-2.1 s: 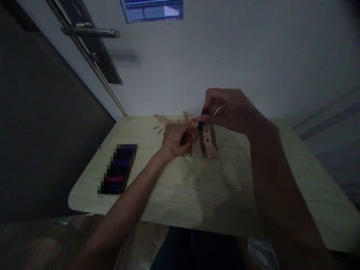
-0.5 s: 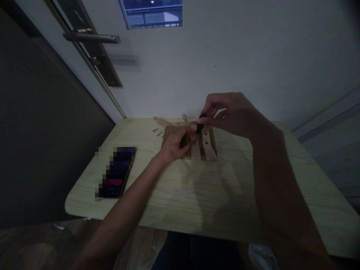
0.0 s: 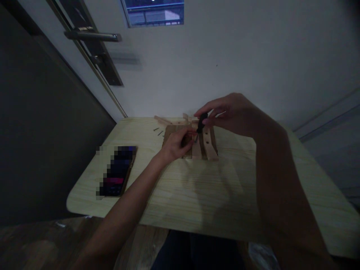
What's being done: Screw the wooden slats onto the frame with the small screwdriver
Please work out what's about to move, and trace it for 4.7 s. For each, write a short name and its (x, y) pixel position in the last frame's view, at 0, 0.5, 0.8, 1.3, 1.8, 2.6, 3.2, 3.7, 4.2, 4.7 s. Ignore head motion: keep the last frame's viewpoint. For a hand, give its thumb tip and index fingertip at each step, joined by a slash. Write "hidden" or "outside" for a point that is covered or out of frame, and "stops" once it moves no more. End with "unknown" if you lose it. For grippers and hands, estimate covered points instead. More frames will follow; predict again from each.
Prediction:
right hand: (200, 125)/(197, 120) (196, 124)/(199, 122) (198, 124)/(200, 121) (194, 124)/(198, 117) (198, 125)/(207, 121) (195, 126)/(204, 121) (201, 121)/(197, 118) (196, 122)/(201, 118) (193, 125)/(199, 121) (201, 122)/(195, 118)

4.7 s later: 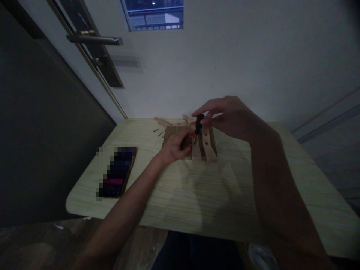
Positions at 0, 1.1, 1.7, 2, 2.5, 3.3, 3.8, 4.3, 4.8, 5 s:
right hand: (201, 123)/(195, 120) (200, 124)/(197, 122) (200, 123)/(198, 120) (203, 120)/(197, 118) (191, 120)/(205, 119) (193, 122)/(203, 118) (196, 124)/(194, 121) (192, 123)/(203, 121) (199, 123)/(195, 120) (193, 125)/(204, 124)

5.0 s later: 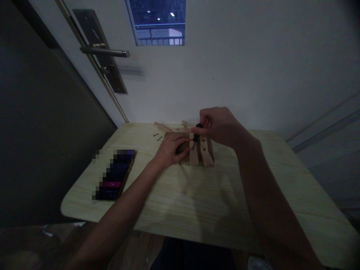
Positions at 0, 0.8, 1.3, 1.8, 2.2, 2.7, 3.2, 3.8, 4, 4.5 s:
small black screwdriver: (197, 134) (200, 135) (195, 131) (196, 156) (196, 159) (197, 130) stops
right hand: (192, 131)/(202, 129) (197, 134)/(196, 131) (193, 128)/(194, 123) (200, 149)/(187, 155) (202, 164)/(194, 159) (192, 135)/(195, 133) (196, 134)/(195, 132) (202, 134)/(193, 133) (202, 134)/(191, 134) (190, 134)/(198, 132)

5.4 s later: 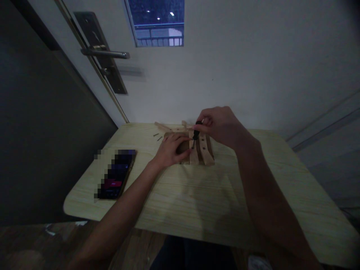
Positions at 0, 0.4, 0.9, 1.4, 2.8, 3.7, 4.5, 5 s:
right hand: (194, 127)/(198, 127) (194, 126)/(193, 125) (195, 127)/(193, 127) (193, 121)/(200, 127) (191, 122)/(198, 125) (199, 133)/(198, 130) (200, 131)/(196, 130) (203, 130)/(196, 130)

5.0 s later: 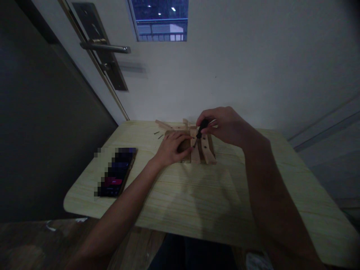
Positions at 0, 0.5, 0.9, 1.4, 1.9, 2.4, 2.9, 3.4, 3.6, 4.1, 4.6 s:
right hand: (205, 129)/(197, 129) (195, 127)/(199, 125) (194, 126)/(193, 128) (195, 127)/(188, 127) (196, 126)/(202, 126) (202, 121)/(206, 127) (199, 126)/(198, 126) (196, 124)/(195, 122) (199, 129)/(197, 132) (197, 128)/(199, 131) (195, 130)/(197, 133)

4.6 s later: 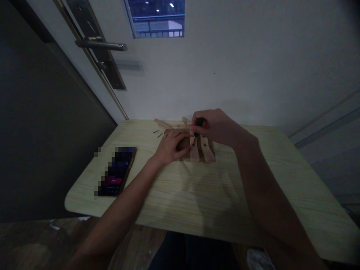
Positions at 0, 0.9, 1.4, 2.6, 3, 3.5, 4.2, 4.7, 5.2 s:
right hand: (194, 127)/(195, 130) (196, 129)/(197, 128) (201, 128)/(204, 128) (193, 125)/(204, 126) (191, 123)/(196, 127) (197, 127)/(197, 126) (196, 123)/(196, 124) (189, 127)/(200, 129) (194, 126)/(194, 119)

